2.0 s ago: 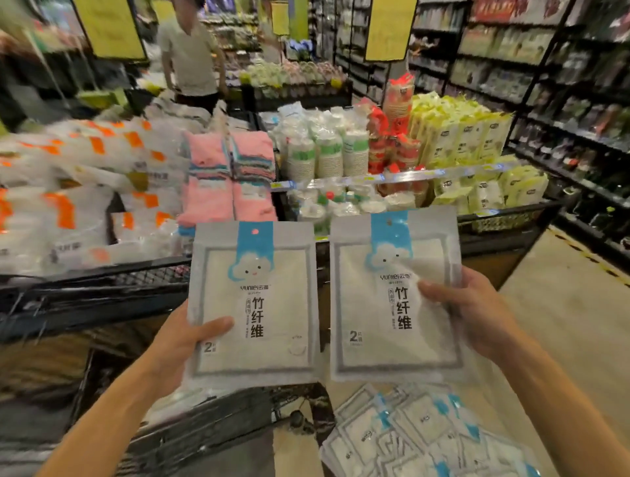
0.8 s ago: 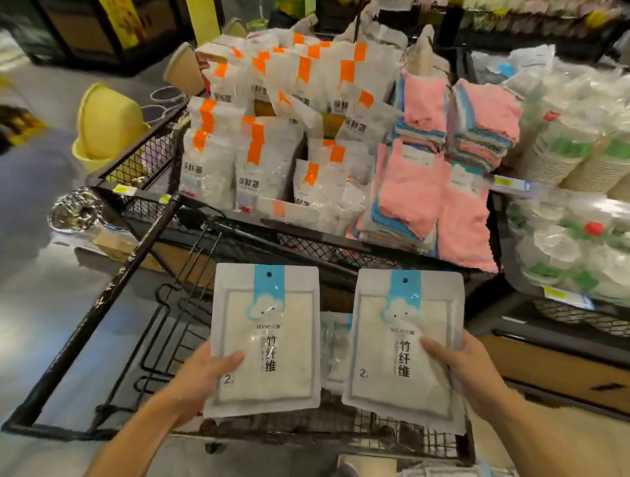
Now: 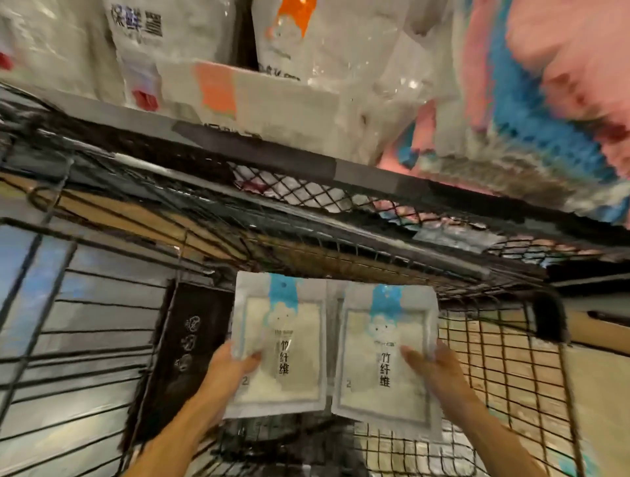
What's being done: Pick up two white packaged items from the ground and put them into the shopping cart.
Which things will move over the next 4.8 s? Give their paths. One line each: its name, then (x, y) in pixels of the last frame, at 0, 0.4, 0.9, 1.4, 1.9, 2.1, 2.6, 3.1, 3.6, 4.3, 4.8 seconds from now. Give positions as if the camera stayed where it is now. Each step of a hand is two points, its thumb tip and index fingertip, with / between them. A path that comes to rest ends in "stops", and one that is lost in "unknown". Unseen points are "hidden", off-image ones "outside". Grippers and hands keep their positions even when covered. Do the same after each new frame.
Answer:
white cloth packet with blue tab: (280, 346) (285, 333) (288, 337) (308, 388) (308, 388) (308, 388) (308, 388) (308, 388) hidden hidden hidden
white cloth packet with blue tab: (388, 359) (373, 343) (374, 343) (378, 339) stops
left hand: (262, 360)/(259, 345) (267, 343)/(255, 332) (272, 340)/(261, 310) (294, 331)/(277, 299) (332, 310)/(285, 228) (448, 349)/(325, 192) unknown
right hand: (405, 349)/(402, 352) (383, 338)/(387, 334) (378, 342)/(416, 328) (414, 332)/(436, 304) outside outside unknown

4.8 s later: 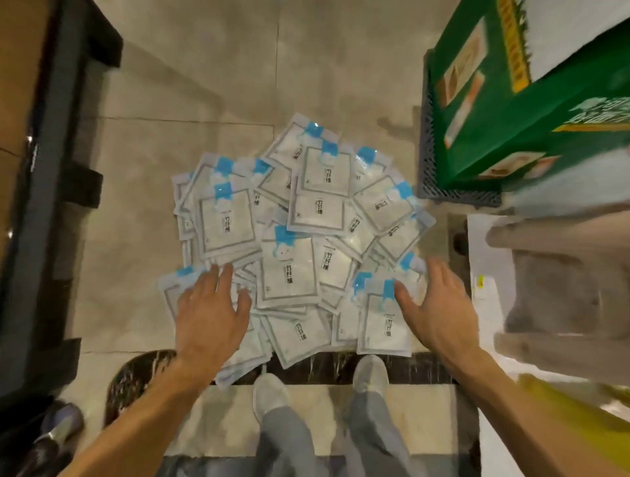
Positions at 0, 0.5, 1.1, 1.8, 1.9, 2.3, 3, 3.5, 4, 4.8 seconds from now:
white cloth packet with blue tab: (288, 268) (288, 268) (286, 265) (275, 291) (271, 290) (141, 251) hidden hidden hidden hidden
white cloth packet with blue tab: (335, 264) (335, 264) (337, 268) (353, 295) (358, 291) (372, 219) hidden hidden hidden hidden
left hand: (245, 287)/(228, 269) (276, 276)/(258, 270) (282, 267)/(257, 263) (266, 295)/(257, 280) (260, 292)/(252, 277) (99, 265)/(89, 229) unknown
right hand: (396, 284)/(421, 260) (342, 272)/(367, 270) (338, 262)/(370, 261) (370, 292)/(373, 280) (379, 288)/(380, 271) (425, 206)/(416, 170) unknown

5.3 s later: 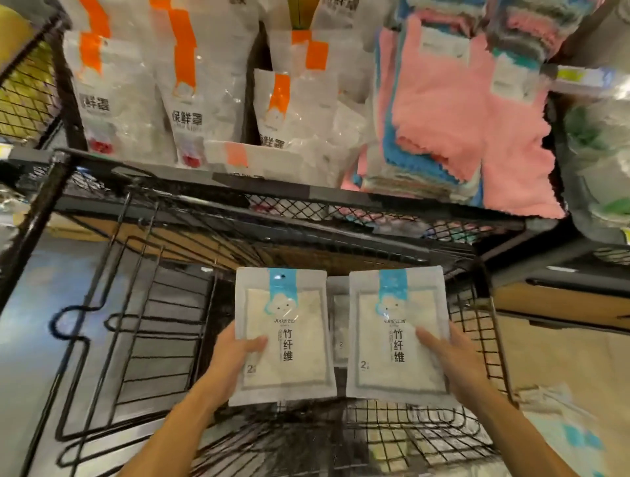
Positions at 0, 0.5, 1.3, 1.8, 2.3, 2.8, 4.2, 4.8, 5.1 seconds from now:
white cloth packet with blue tab: (282, 335) (294, 329) (295, 324) (297, 315) stops
white cloth packet with blue tab: (398, 334) (372, 323) (366, 323) (363, 317) stops
left hand: (266, 344)/(263, 323) (285, 326)/(278, 316) (287, 313)/(274, 295) (280, 296)/(262, 273) (275, 279)/(251, 231) (334, 399)/(317, 300) outside outside outside
right hand: (417, 329)/(419, 320) (382, 318)/(381, 312) (369, 316)/(393, 309) (384, 298)/(409, 266) (454, 285)/(491, 236) outside unknown

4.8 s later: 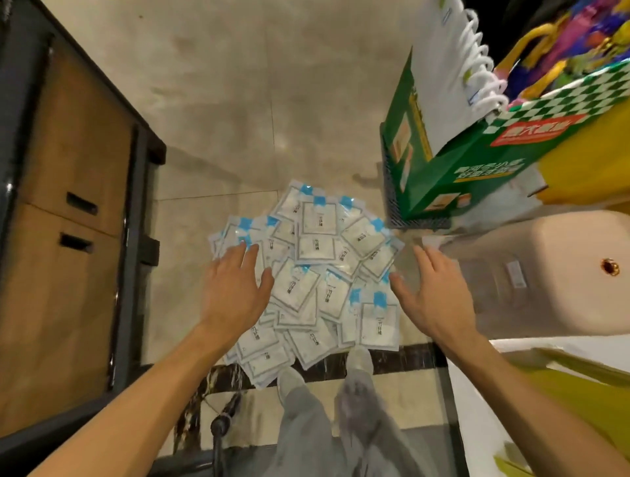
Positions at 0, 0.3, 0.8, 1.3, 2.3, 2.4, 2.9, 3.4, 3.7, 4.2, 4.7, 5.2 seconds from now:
white cloth packet with blue tab: (294, 285) (294, 285) (294, 285) (297, 284) (277, 287) (267, 282) (98, 300) hidden hidden hidden hidden hidden
white cloth packet with blue tab: (333, 295) (333, 295) (333, 295) (332, 294) (342, 288) (340, 280) (255, 244) outside hidden hidden hidden outside
left hand: (267, 269)/(252, 244) (279, 278)/(268, 262) (286, 275)/(278, 264) (292, 275)/(275, 267) (268, 282)/(266, 276) (258, 277)/(255, 272) (58, 300)/(63, 279) unknown
right hand: (392, 273)/(417, 245) (364, 276)/(381, 262) (341, 285)/(356, 273) (334, 287)/(358, 281) (352, 277)/(353, 268) (350, 267)/(351, 256) (270, 210)/(271, 192) outside unknown

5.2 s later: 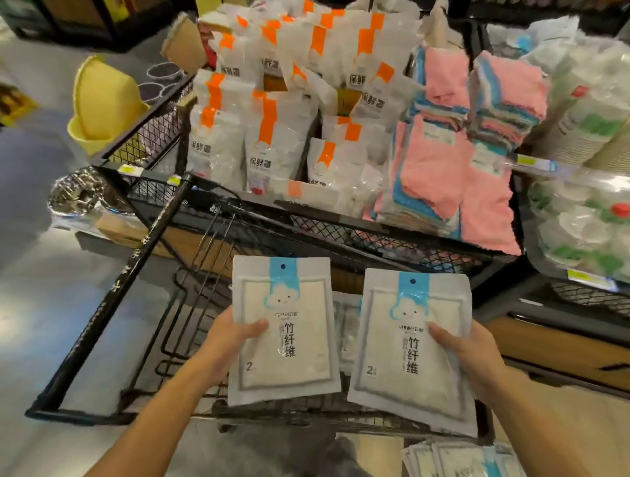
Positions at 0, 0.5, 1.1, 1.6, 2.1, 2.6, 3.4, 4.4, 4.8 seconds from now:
white cloth packet with blue tab: (283, 330) (308, 321) (311, 323) (313, 324) (320, 321) stops
white cloth packet with blue tab: (413, 349) (394, 341) (371, 338) stops
left hand: (267, 324)/(264, 306) (299, 316)/(296, 304) (306, 318)/(299, 311) (304, 315)/(297, 301) (313, 291)/(299, 278) (329, 259)/(316, 236) outside/(556, 441) outside outside
right hand: (430, 327)/(432, 315) (402, 320)/(406, 319) (376, 321)/(382, 319) (375, 322)/(400, 317) (392, 301)/(408, 288) (441, 282)/(463, 263) outside unknown

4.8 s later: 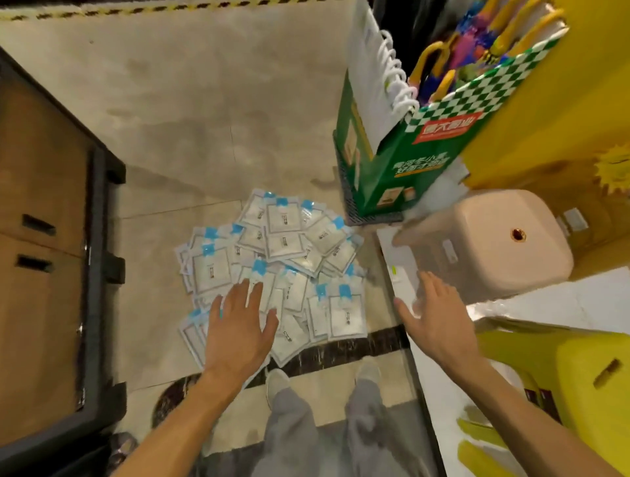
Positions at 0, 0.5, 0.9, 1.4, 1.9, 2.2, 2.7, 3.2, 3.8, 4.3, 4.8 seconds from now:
white cloth packet with blue tab: (319, 313) (319, 313) (319, 313) (318, 311) (314, 306) (304, 304) (261, 284) outside hidden hidden hidden
white cloth packet with blue tab: (346, 312) (346, 312) (346, 312) (346, 309) (350, 309) (352, 300) (343, 269) (214, 254) outside hidden hidden
left hand: (272, 310)/(257, 290) (310, 312)/(300, 296) (312, 319)/(299, 307) (318, 318)/(309, 319) (306, 312)/(304, 311) (293, 309)/(290, 301) (249, 295)/(240, 283) outside unknown
right hand: (398, 299)/(422, 278) (361, 299)/(377, 284) (348, 308)/(368, 295) (346, 312)/(363, 305) (353, 309)/(356, 303) (358, 299)/(359, 293) (351, 263)/(352, 257) (230, 231)/(236, 213) outside unknown

